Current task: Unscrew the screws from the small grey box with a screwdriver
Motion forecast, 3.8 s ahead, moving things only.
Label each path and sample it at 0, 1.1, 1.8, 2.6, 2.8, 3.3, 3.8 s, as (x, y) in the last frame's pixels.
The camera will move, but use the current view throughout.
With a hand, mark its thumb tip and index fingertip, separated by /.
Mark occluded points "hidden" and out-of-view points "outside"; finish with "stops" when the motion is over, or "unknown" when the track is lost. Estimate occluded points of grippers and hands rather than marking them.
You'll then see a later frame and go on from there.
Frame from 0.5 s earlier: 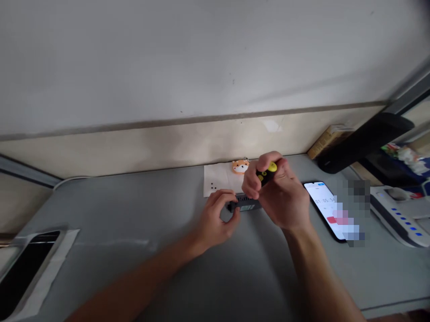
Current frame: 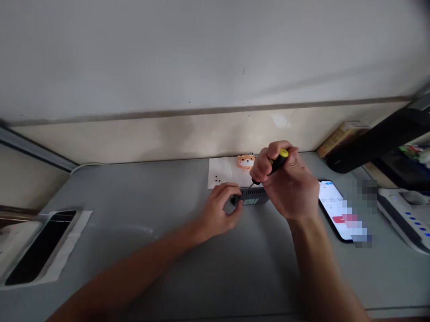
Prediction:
right hand: (293, 141)/(273, 159) (303, 143)/(278, 161) (292, 151)/(283, 163) (299, 140)/(275, 159) (286, 149)/(275, 158) (316, 134)/(283, 165) (327, 137)/(280, 168)

